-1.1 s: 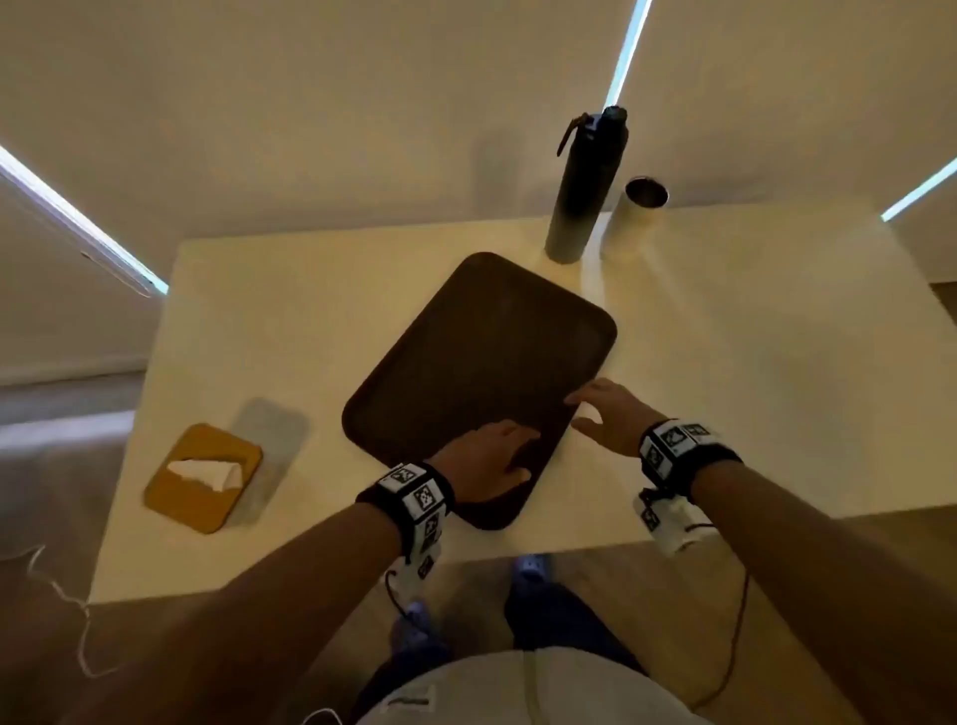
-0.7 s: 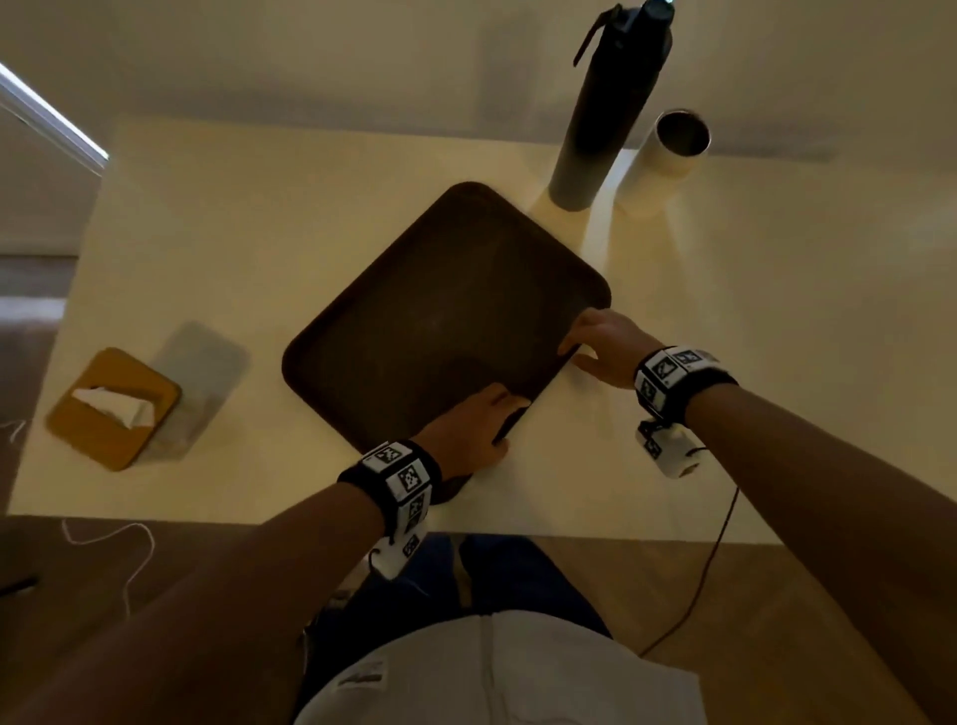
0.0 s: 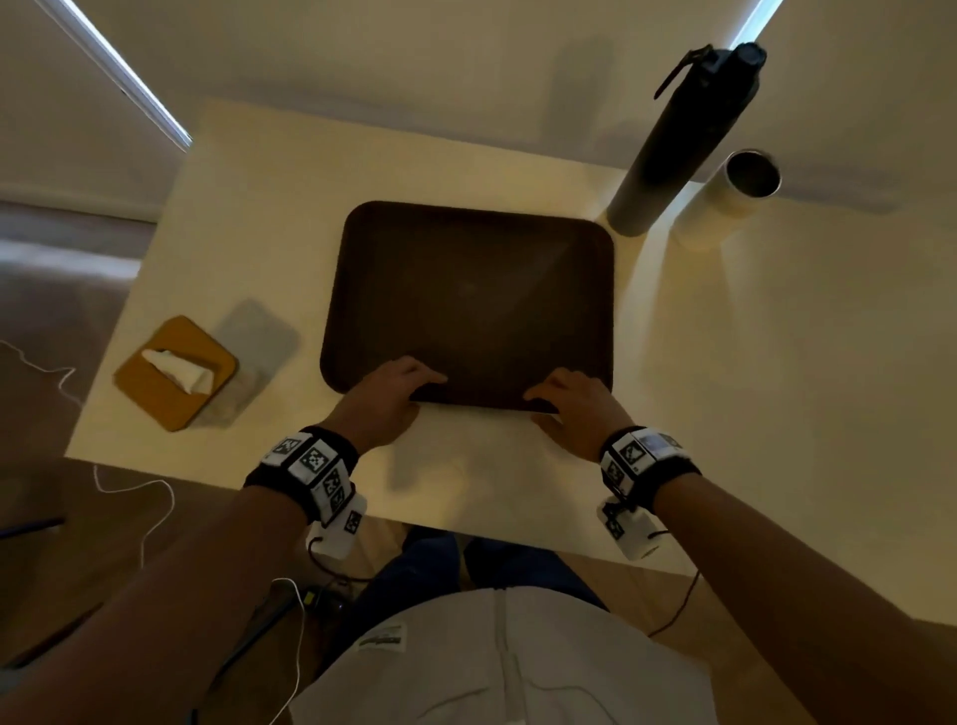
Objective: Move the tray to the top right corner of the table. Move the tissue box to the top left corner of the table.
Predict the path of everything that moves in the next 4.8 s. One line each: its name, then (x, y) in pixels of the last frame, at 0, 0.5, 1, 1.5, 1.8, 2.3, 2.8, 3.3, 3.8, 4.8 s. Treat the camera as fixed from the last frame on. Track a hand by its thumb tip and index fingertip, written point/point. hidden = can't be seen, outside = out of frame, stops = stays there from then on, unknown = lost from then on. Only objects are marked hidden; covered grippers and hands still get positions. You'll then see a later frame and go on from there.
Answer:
dark brown tray: (471, 305) (476, 306) (460, 269) (442, 239) (445, 237) stops
tissue box with orange lid: (176, 372) (176, 372) (176, 372) (176, 372) (176, 372) (176, 372) (176, 372) (163, 371) (163, 216) (212, 132)
left hand: (416, 404)/(442, 376) (386, 397)/(324, 329) (359, 343)/(312, 279) (339, 310)/(299, 250) (340, 310)/(300, 250) (331, 293)/(295, 232) (136, 445)/(135, 336) (136, 417)/(156, 328) (130, 261)/(161, 187) (173, 161)/(213, 109)
right hand: (534, 414)/(526, 391) (557, 407)/(611, 351) (527, 373)/(586, 323) (506, 339)/(563, 290) (508, 337)/(563, 287) (501, 326)/(561, 272) (243, 413)/(250, 332) (177, 418)/(207, 334) (176, 267)/(211, 196) (204, 192)/(292, 141)

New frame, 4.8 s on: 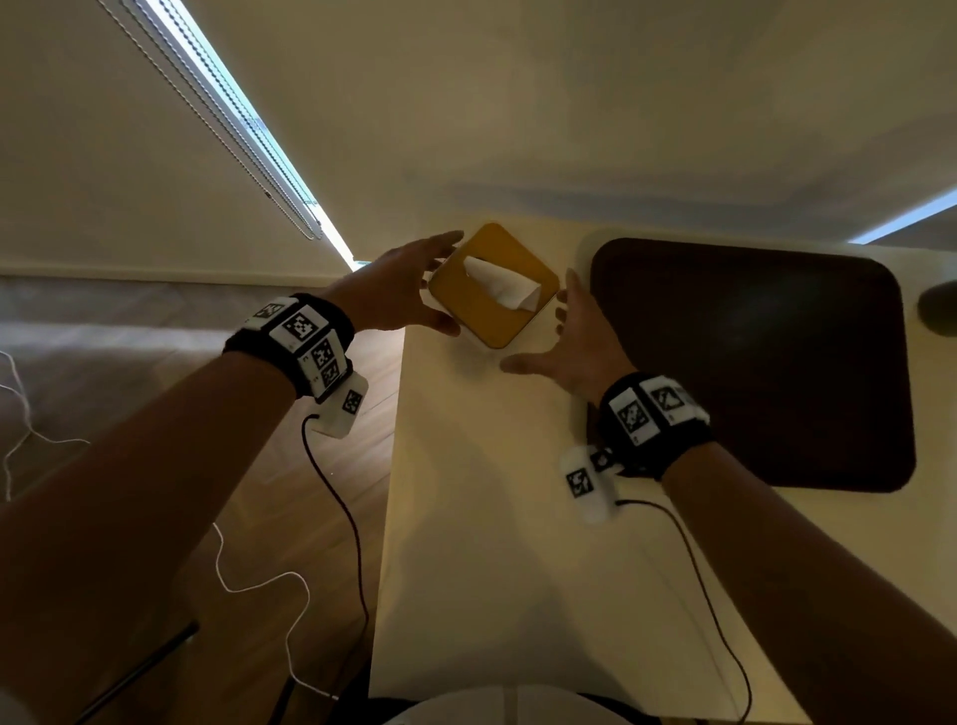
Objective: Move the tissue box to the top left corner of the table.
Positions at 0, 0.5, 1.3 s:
tissue box with orange lid: (493, 286) (498, 271) (504, 259)
left hand: (464, 336)/(462, 240) (467, 330)/(469, 234) (480, 320)/(460, 228)
right hand: (498, 366)/(566, 271) (497, 336)/(548, 262) (522, 319)/(545, 243)

